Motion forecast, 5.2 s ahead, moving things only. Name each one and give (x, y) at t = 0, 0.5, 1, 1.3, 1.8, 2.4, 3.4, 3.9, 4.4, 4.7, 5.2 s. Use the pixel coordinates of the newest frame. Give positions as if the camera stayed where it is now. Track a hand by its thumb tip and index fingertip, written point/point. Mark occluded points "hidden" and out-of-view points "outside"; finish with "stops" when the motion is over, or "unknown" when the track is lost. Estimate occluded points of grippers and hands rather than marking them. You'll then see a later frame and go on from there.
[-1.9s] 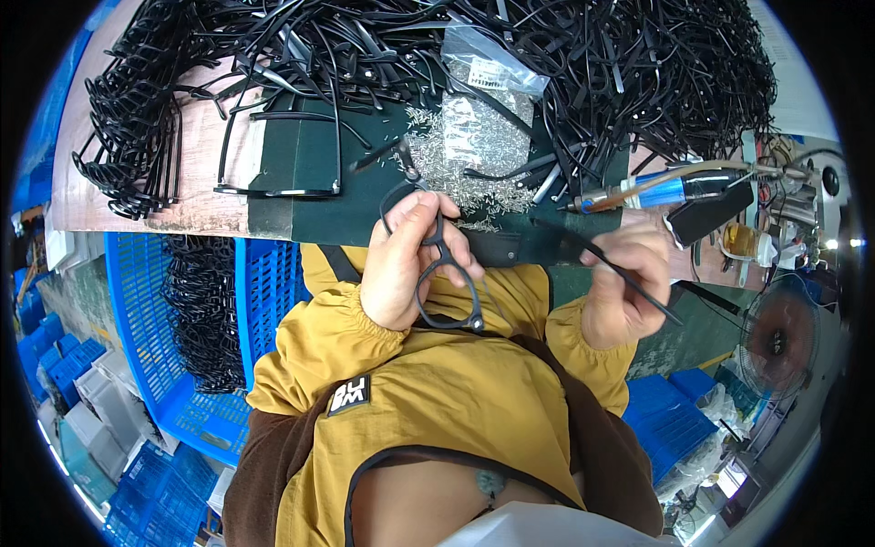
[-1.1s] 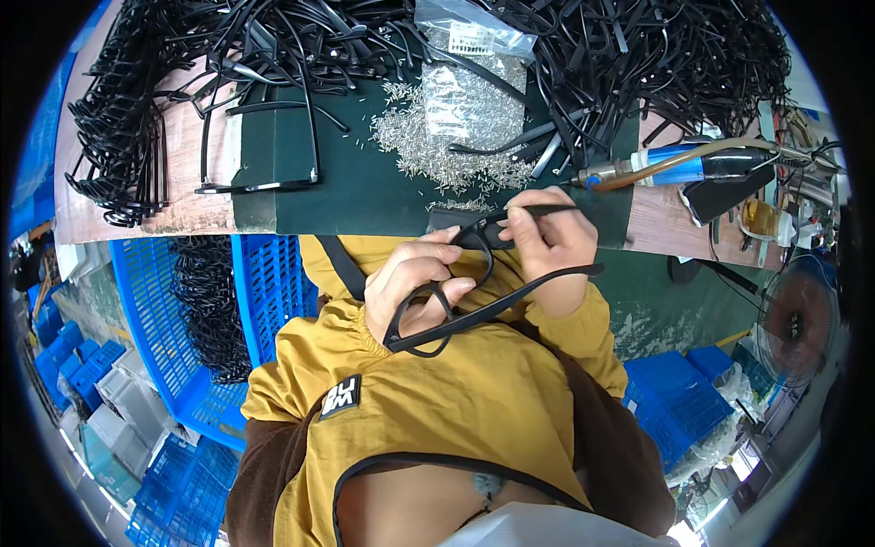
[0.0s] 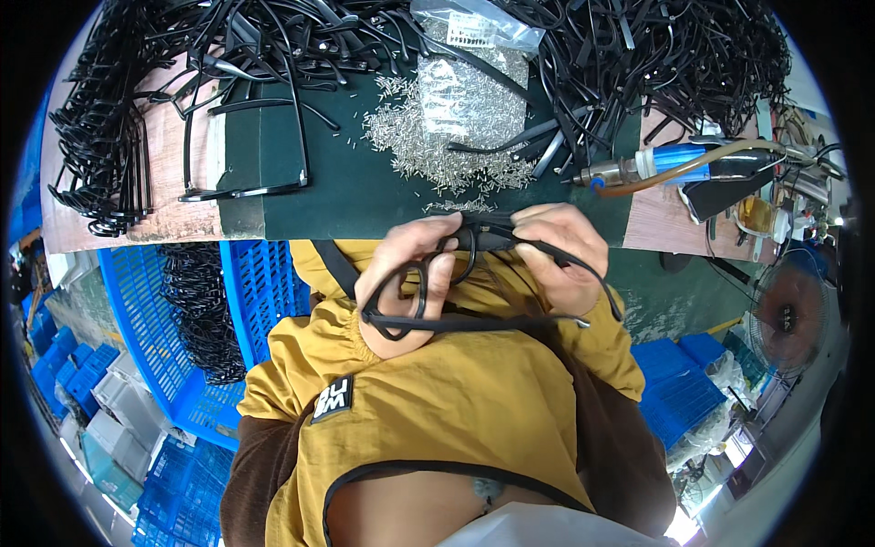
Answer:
blue and black electric screwdriver: (690, 163) (681, 156) (650, 162) (645, 170) (629, 190) (647, 159) (626, 186) (628, 173) (670, 198) (651, 235) (625, 204)
black eyeglass frame: (427, 271) (454, 305) (454, 306) (454, 306) (453, 310) (455, 312) (451, 313) (444, 306) (463, 315) (458, 309) (454, 307)
black temple arm: (561, 253) (538, 267) (537, 270) (538, 272) (531, 271) (532, 272) (529, 273) (534, 283) (392, 258) (423, 185) (425, 183)
left hand: (454, 257)/(455, 240) (462, 292)/(487, 266) (467, 290)/(486, 266) (467, 287)/(486, 266) (465, 289)/(484, 266) (460, 294)/(481, 263) (467, 290)/(482, 263) (469, 278)/(478, 260) (477, 261)/(499, 279) (465, 227)/(491, 269) (492, 252)/(508, 269)
right hand: (518, 243)/(521, 226) (701, 167)/(694, 112) (673, 164)/(634, 133) (659, 174)/(627, 137) (643, 199)/(606, 152) (650, 143)/(628, 121) (622, 192)/(594, 144) (649, 172)/(609, 145) (674, 179)/(656, 155) (640, 235)/(636, 187) (624, 212)/(599, 184)

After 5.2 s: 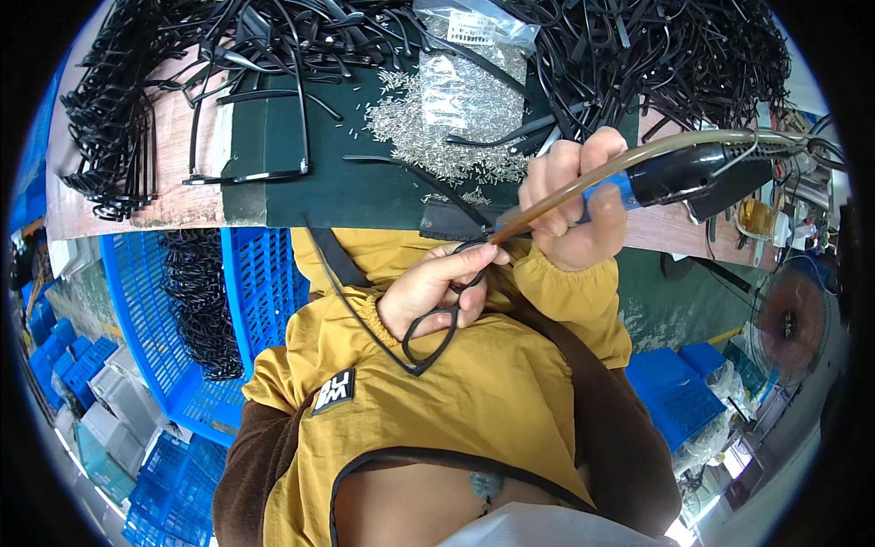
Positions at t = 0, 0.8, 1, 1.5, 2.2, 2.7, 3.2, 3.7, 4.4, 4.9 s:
blue and black electric screwdriver: (618, 190) (682, 164) stops
black eyeglass frame: (451, 301) (234, 185) (247, 161) (240, 168) (231, 178) stops
black eyeglass frame: hidden hidden hidden outside (454, 129) (446, 285) (439, 287) (402, 257) (380, 213) (420, 279)
black temple arm: hidden hidden hidden hidden hidden (559, 216) (525, 179) (370, 189) (399, 136) (446, 273)
black temple arm: hidden hidden hidden hidden hidden hidden hidden hidden (533, 214) (515, 210)
left hand: (488, 243)/(504, 262) (232, 167)/(200, 142) (272, 98)/(246, 72) outside (469, 135)/(497, 71) (452, 222)/(486, 257) (460, 245)/(492, 259) (401, 194)/(446, 219) (366, 169)/(390, 173) (448, 271)/(420, 255)
right hand: (616, 196)/(592, 171) (659, 138)/(657, 114) (618, 136)/(626, 112) (614, 133)/(629, 114) (669, 113)/(669, 106) (559, 213)/(562, 209) (484, 193)/(479, 186) (443, 128)/(433, 97) (511, 207)/(495, 193) (496, 200)/(496, 194)

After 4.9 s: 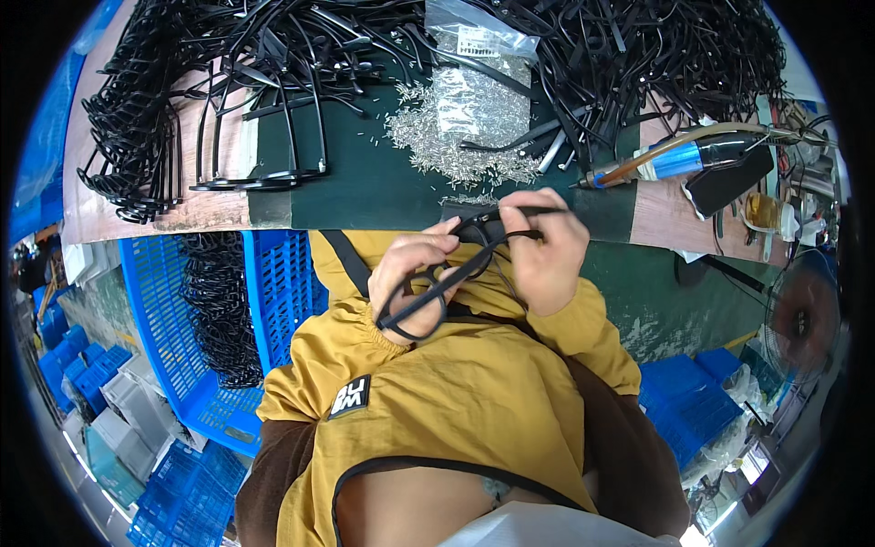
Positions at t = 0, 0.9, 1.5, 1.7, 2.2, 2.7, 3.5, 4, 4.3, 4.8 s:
blue and black electric screwdriver: (684, 159) (684, 159) (645, 153) (644, 168) (610, 156) (631, 141) (645, 212) (625, 204) (672, 172) (688, 161)
black eyeglass frame: (437, 278) (458, 294) (469, 297) (470, 298) (467, 299) (400, 247) (475, 305) (466, 301) (340, 289) (226, 218)
black temple arm: (462, 271) (490, 309) (499, 308) (500, 309) (496, 309) (413, 227) (375, 308) (371, 302) hidden hidden
black temple arm: (526, 211) (546, 260) (550, 262) (545, 261) (533, 259) (522, 314) (448, 171) (444, 173) hidden hidden
left hand: (465, 269)/(438, 254) (464, 276)/(488, 256) (476, 281)/(497, 259) (474, 282)/(497, 259) (480, 276)/(496, 255) (431, 221)/(461, 224) (489, 237)/(513, 263) (497, 244)/(524, 260) (313, 244)/(336, 232) (184, 204)/(179, 186)
right hand: (508, 201)/(507, 196) (654, 214)/(681, 189) (676, 154)/(636, 130) (671, 174)/(625, 143) (613, 154)/(584, 151) (650, 132)/(618, 116) (655, 222)/(624, 159) (622, 211)/(600, 174) (699, 153)/(680, 135) (695, 149)/(675, 122)

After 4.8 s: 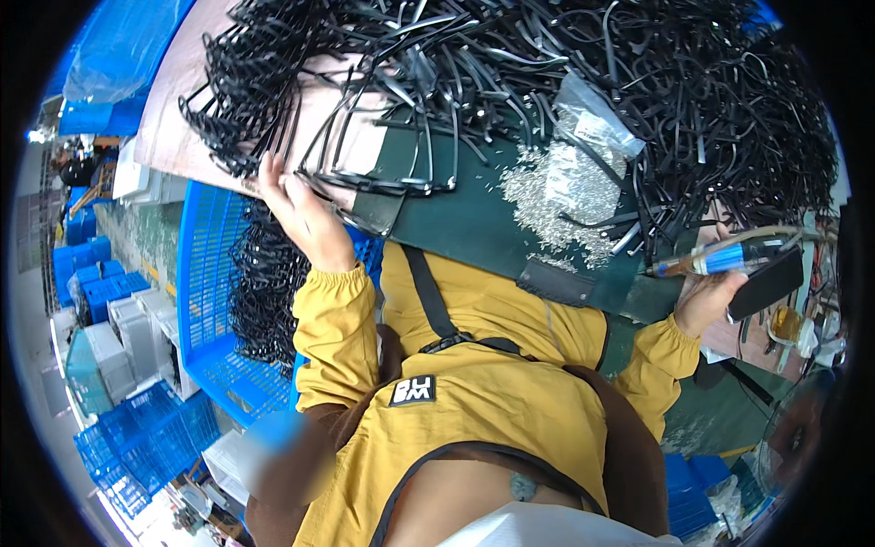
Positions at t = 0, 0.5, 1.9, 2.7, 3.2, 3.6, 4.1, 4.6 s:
black eyeglass frame: (328, 205) hidden (360, 193) stops
black eyeglass frame: hidden hidden (510, 216) (517, 334) (526, 341) (492, 284) (490, 281) (468, 271)
black temple arm: hidden hidden hidden (610, 266) (607, 271) (510, 183) (470, 151) (459, 161)
black temple arm: hidden hidden hidden hidden hidden hidden (570, 87) (472, 141)
left hand: (297, 178)/(293, 159) (530, 50)/(506, 42) (525, 165)/(547, 160) (546, 306)/(562, 319) (549, 310)/(565, 320) (504, 241)/(523, 250) (502, 238)/(518, 249) (464, 222)/(488, 233)
right hand: (740, 258)/(729, 230) (693, 240)/(705, 219) (720, 232)/(731, 216) (587, 273)/(591, 264) (580, 273)/(581, 268) (546, 150)/(541, 119) (543, 130)/(554, 128) (478, 165)/(497, 143)

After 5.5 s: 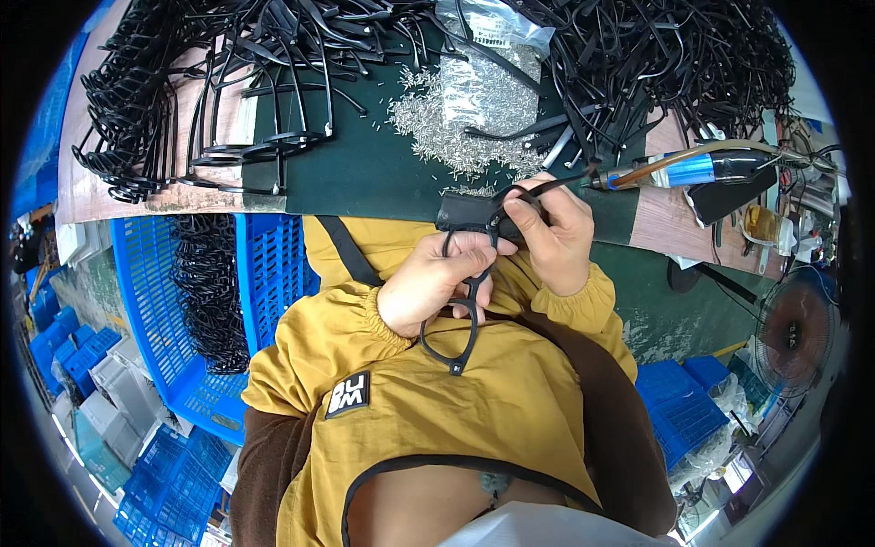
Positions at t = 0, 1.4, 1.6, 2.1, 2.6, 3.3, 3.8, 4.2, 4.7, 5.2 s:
blue and black electric screwdriver: (694, 170) (694, 170) (694, 170) (671, 153) (692, 219) (687, 212) (671, 226) (684, 170) stops
black eyeglass frame: (465, 297) (436, 278) (485, 253) (452, 286) (487, 292) (473, 289) (468, 287) (429, 238) (414, 205) (441, 256)
black temple arm: (547, 186) (385, 118) (497, 114) (408, 131) (446, 135) (445, 136) (448, 134) (368, 178) (303, 85) (501, 329)
black temple arm: (536, 205) (677, 206) hidden hidden hidden hidden hidden (684, 185) (666, 242) (574, 208)
left hand: (489, 249)/(511, 251) (418, 184)/(448, 176) (468, 158)/(489, 147) (436, 190)/(464, 182) (489, 212)/(514, 209) (482, 209)/(512, 205) (482, 207)/(510, 208) (457, 210)/(405, 122) (374, 163)/(397, 157) (470, 267)/(441, 232)
right hand: (509, 201)/(513, 194) (702, 193)/(686, 187) (732, 200)/(739, 176) (715, 170)/(660, 118) (728, 236)/(691, 168) (687, 211)/(670, 173) (662, 195)/(648, 190) (657, 175)/(669, 163) (660, 223)/(660, 222) (538, 202)/(534, 199)

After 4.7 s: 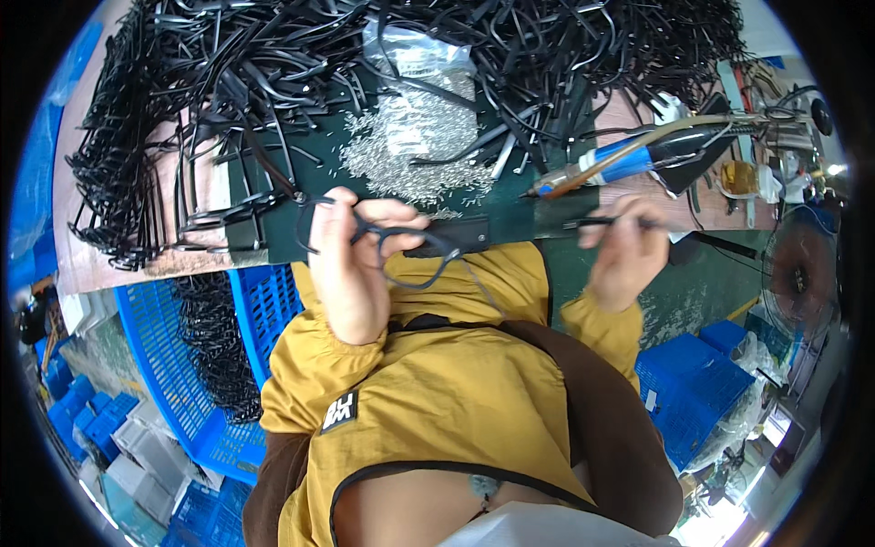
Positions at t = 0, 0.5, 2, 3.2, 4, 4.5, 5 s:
blue and black electric screwdriver: (629, 157) (629, 157) (561, 155) (641, 140) (652, 139) stops
black eyeglass frame: (376, 239) (410, 280) (441, 305) (168, 365) hidden hidden hidden
black temple arm: (260, 150) (477, 338) (501, 385) (161, 276) hidden hidden hidden
black temple arm: (629, 223) (529, 211) (503, 257) hidden hidden hidden hidden
black eyeglass frame: hidden hidden hidden hidden hidden outside (222, 60)
black temple arm: hidden hidden hidden hidden hidden (723, 203) (552, 231)
left hand: (333, 209)/(354, 199) (439, 286)/(404, 260) (447, 295)/(460, 274) (186, 353)/(167, 335) (219, 110)/(209, 107) outside (252, 81)/(224, 68)
right hand: (618, 206)/(619, 205) (494, 213)/(490, 211) (603, 163)/(546, 128) (671, 128)/(644, 108) (605, 152)/(594, 127) (717, 189)/(721, 184) (526, 225)/(513, 187)

